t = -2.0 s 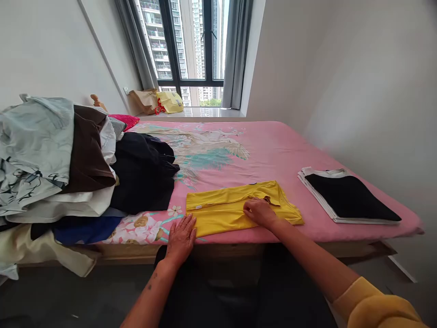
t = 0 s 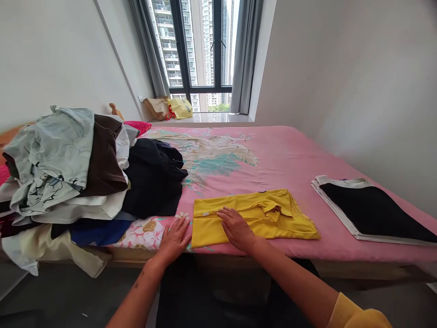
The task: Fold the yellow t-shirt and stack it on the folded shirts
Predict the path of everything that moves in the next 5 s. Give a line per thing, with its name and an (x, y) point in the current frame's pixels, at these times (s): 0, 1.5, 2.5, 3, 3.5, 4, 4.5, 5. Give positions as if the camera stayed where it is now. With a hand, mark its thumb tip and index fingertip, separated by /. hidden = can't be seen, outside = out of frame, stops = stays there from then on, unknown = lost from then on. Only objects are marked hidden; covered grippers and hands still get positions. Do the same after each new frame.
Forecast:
yellow t-shirt: (251, 217) (250, 214) (281, 208) (281, 207) (280, 208) (276, 208) (277, 210) (276, 212)
right hand: (224, 222)/(215, 215) (214, 203)/(210, 198) (289, 201)/(291, 198) (289, 199)/(291, 197) (299, 192)/(282, 194) (316, 194)/(305, 191) (285, 222)/(289, 210) (280, 198)/(278, 189)

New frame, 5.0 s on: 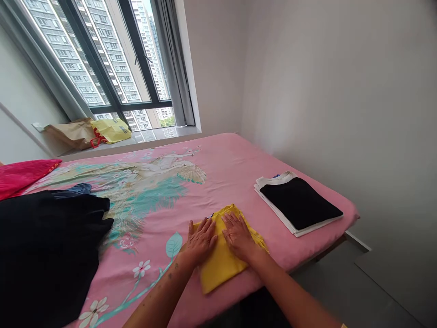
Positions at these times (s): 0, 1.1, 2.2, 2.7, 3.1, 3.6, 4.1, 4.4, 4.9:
yellow t-shirt: (225, 249) (223, 247) (220, 249) (223, 243) (209, 226) (221, 266) (223, 274) (221, 276) (199, 252)
left hand: (215, 237)/(216, 224) (194, 236)/(189, 237) (197, 259)/(192, 249) (212, 239)/(215, 232) (241, 253)/(249, 240) outside outside (211, 317)/(211, 299) (156, 284)/(164, 243)

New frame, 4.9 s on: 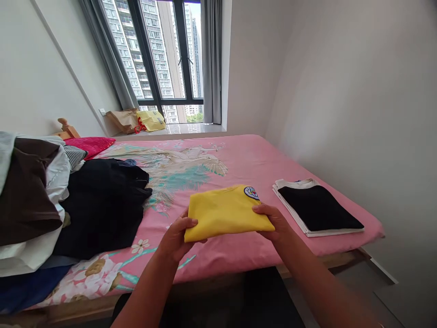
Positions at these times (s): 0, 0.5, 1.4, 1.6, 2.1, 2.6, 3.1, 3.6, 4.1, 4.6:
yellow t-shirt: (227, 211) (221, 227) (220, 227) (221, 227) (221, 226) (220, 229) stops
left hand: (198, 221)/(201, 202) (205, 246)/(197, 238) (205, 250)/(198, 262) (204, 251)/(198, 263) (209, 241)/(212, 236) (211, 228)/(208, 217) (212, 218)/(203, 206) (210, 214)/(203, 204) (209, 214)/(205, 203) (208, 211)/(202, 202)
right hand: (251, 209)/(243, 202) (243, 233)/(247, 230) (244, 241)/(250, 247) (244, 241)/(250, 249) (243, 231)/(240, 227) (227, 225)/(232, 212) (227, 215)/(233, 205) (225, 214)/(231, 200) (220, 208)/(230, 199) (220, 209)/(231, 199)

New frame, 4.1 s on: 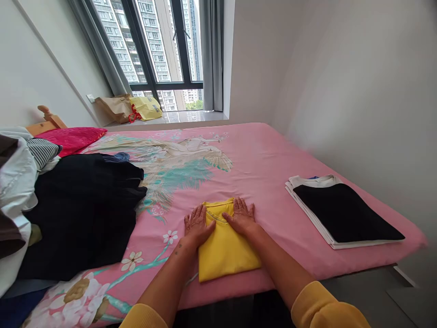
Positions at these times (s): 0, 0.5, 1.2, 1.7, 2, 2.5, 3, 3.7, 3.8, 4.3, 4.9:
yellow t-shirt: (225, 240) (223, 239) (223, 239) (222, 239) (225, 238) (226, 238) (230, 266) (230, 260) (231, 266) stops
left hand: (212, 220)/(206, 205) (211, 216)/(203, 204) (218, 214)/(209, 203) (214, 216)/(209, 203) (192, 262)/(186, 249) (208, 266)/(206, 276) (217, 322)/outside (214, 292)/(194, 267) (216, 286)/(204, 257) (203, 300)/(195, 277) (217, 306)/(211, 308)
right hand: (225, 212)/(235, 199) (225, 213)/(237, 200) (222, 213)/(224, 201) (224, 213)/(226, 200) (264, 237)/(263, 229) (257, 259)/(263, 264) (271, 284)/(277, 290) (261, 317)/(254, 306) (257, 317)/(250, 305) (252, 312)/(244, 303) (269, 296)/(268, 284)

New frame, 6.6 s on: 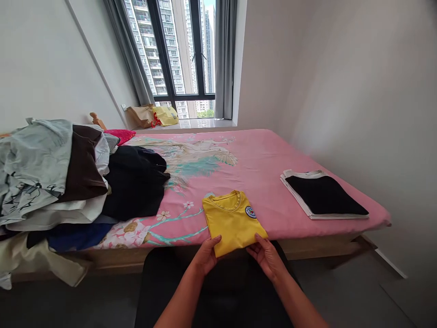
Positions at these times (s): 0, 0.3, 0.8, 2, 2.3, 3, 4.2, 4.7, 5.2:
yellow t-shirt: (233, 221) (231, 222) (232, 221) (327, 179) (326, 181) (323, 177) (322, 183) stops
left hand: (221, 236)/(225, 232) (222, 238)/(227, 231) (217, 228)/(220, 222) (317, 183)/(311, 181) (314, 173)/(308, 176) (308, 166)/(303, 167) (323, 224)/(315, 229) unknown
right hand: (256, 234)/(255, 230) (252, 234)/(252, 226) (254, 223)/(254, 217) (365, 190)/(359, 188) (362, 189)/(358, 191) (358, 186)/(358, 184) (360, 191)/(361, 187) (330, 219)/(328, 206) (222, 219)/(219, 211)

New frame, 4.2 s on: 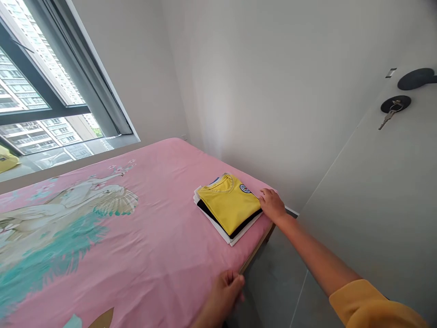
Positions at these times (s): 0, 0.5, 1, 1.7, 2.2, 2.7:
right hand: (258, 197)/(257, 191) (249, 251)/(243, 234) outside outside unknown

